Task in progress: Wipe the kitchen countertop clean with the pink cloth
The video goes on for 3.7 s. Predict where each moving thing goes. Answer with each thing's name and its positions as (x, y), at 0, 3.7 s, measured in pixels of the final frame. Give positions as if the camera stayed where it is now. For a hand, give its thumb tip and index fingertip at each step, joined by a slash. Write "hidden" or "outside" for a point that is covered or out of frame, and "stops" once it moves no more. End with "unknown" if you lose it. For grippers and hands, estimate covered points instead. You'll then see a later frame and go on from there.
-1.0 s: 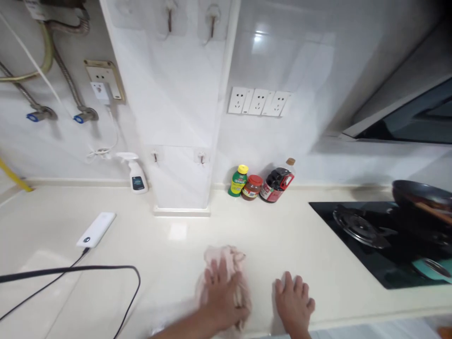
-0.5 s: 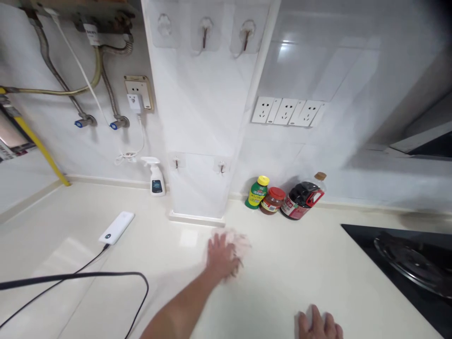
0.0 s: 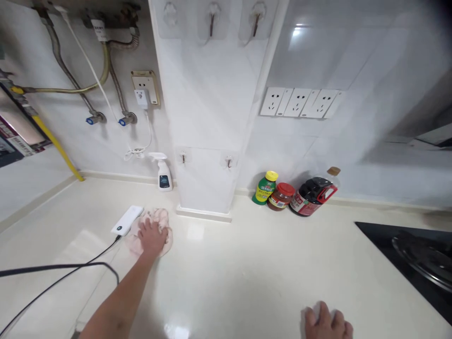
right hand: (312, 309)/(320, 303) (319, 314)/(323, 304)

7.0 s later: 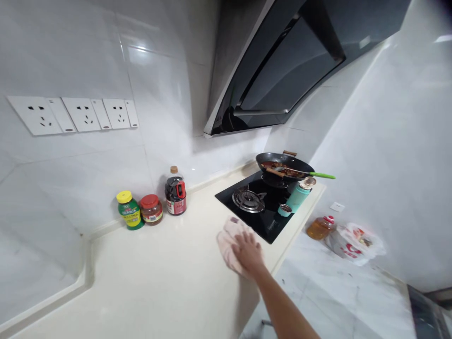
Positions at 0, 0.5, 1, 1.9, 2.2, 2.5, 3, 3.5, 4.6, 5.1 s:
pink cloth: (237, 246) (152, 338) (223, 253) outside outside (255, 278) (250, 249) (231, 254) (215, 271) (185, 258)
right hand: (206, 273)/(210, 261) outside (224, 256)/(223, 249) outside outside (268, 297)/(258, 282) (254, 256)/(250, 242) (222, 254)/(226, 243) (213, 277)/(212, 266) (172, 272)/(176, 262)

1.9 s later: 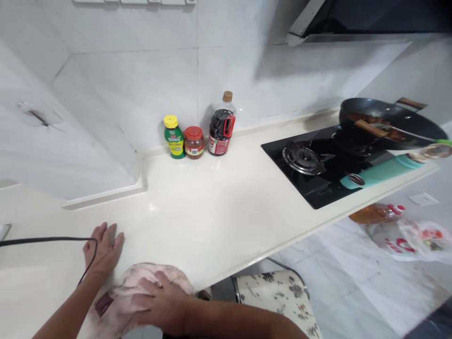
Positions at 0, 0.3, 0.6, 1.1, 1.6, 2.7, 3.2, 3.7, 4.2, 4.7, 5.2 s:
pink cloth: (138, 299) (213, 260) (280, 225) (289, 201) (263, 200) (244, 208) (217, 190) (171, 266) (261, 211) (164, 251) (167, 250)
left hand: (119, 233)/(115, 225) (119, 234)/(114, 226) (119, 233)/(115, 226) (118, 234)/(115, 226) (117, 237)/(114, 228) (112, 239)/(114, 228) (113, 240)/(116, 230) (112, 241)/(115, 230) (113, 239)/(116, 229) (112, 240)/(116, 230) (119, 238)/(119, 228)
right hand: (145, 321)/(137, 315) (223, 279)/(213, 271) (291, 241)/(284, 228) (293, 208)/(291, 195) (254, 197)/(260, 189) (242, 211)/(241, 204) (205, 197)/(209, 191) (175, 289)/(167, 275) (248, 213)/(253, 206) (174, 243)/(172, 229) (213, 214)/(219, 203)

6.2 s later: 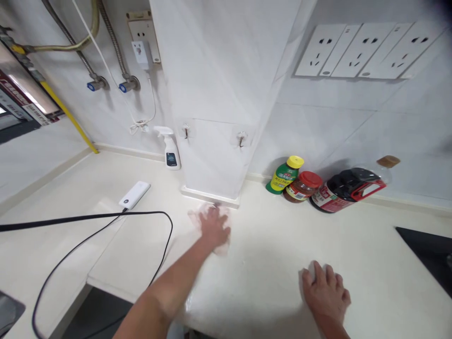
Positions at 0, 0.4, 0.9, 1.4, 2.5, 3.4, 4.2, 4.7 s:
pink cloth: (211, 227) (154, 215) (248, 238) (165, 231) (188, 291) (246, 314) (142, 277) (194, 296)
left hand: (228, 228)/(226, 219) (171, 208)/(163, 203) (269, 252)/(264, 236) (181, 232)/(178, 221) (200, 307)/(203, 286) outside (137, 311)/(152, 293) outside/(208, 323)

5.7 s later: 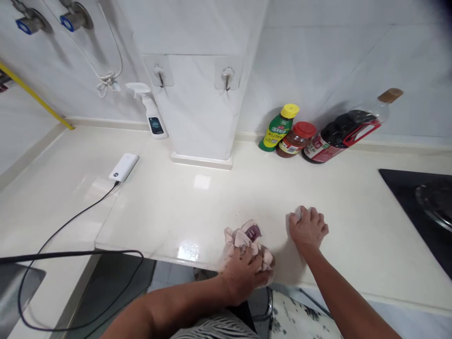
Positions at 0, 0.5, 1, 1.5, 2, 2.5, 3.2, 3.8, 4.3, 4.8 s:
pink cloth: (247, 250) (187, 241) (168, 237) (270, 249) (289, 262) (282, 256) (420, 274) (343, 256) (354, 252) (342, 223)
left hand: (258, 283)/(272, 270) (185, 272)/(197, 256) (163, 258)/(181, 246) (279, 279)/(294, 271) (262, 242)/(266, 227) (206, 197)/(198, 191) stops
right hand: (293, 215)/(302, 208) (294, 215)/(301, 208) (294, 213)/(301, 207) (295, 212)/(301, 205) (302, 225)/(301, 214) (265, 278)/(262, 259) (444, 301)/(422, 267) (352, 269)/(356, 247) (422, 264)/(415, 258) (320, 209)/(340, 204)

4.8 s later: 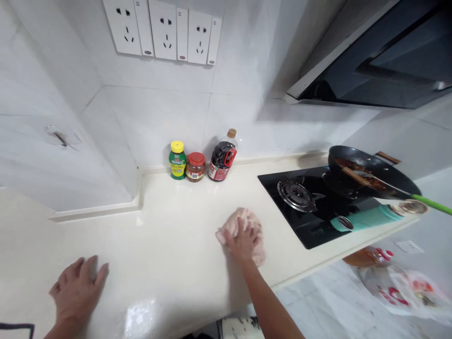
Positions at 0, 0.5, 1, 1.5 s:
pink cloth: (242, 236) (194, 267) (290, 253) (242, 199)
right hand: (225, 230)/(239, 219) (181, 297)/(179, 277) (277, 240)/(288, 238) (231, 196)/(236, 189)

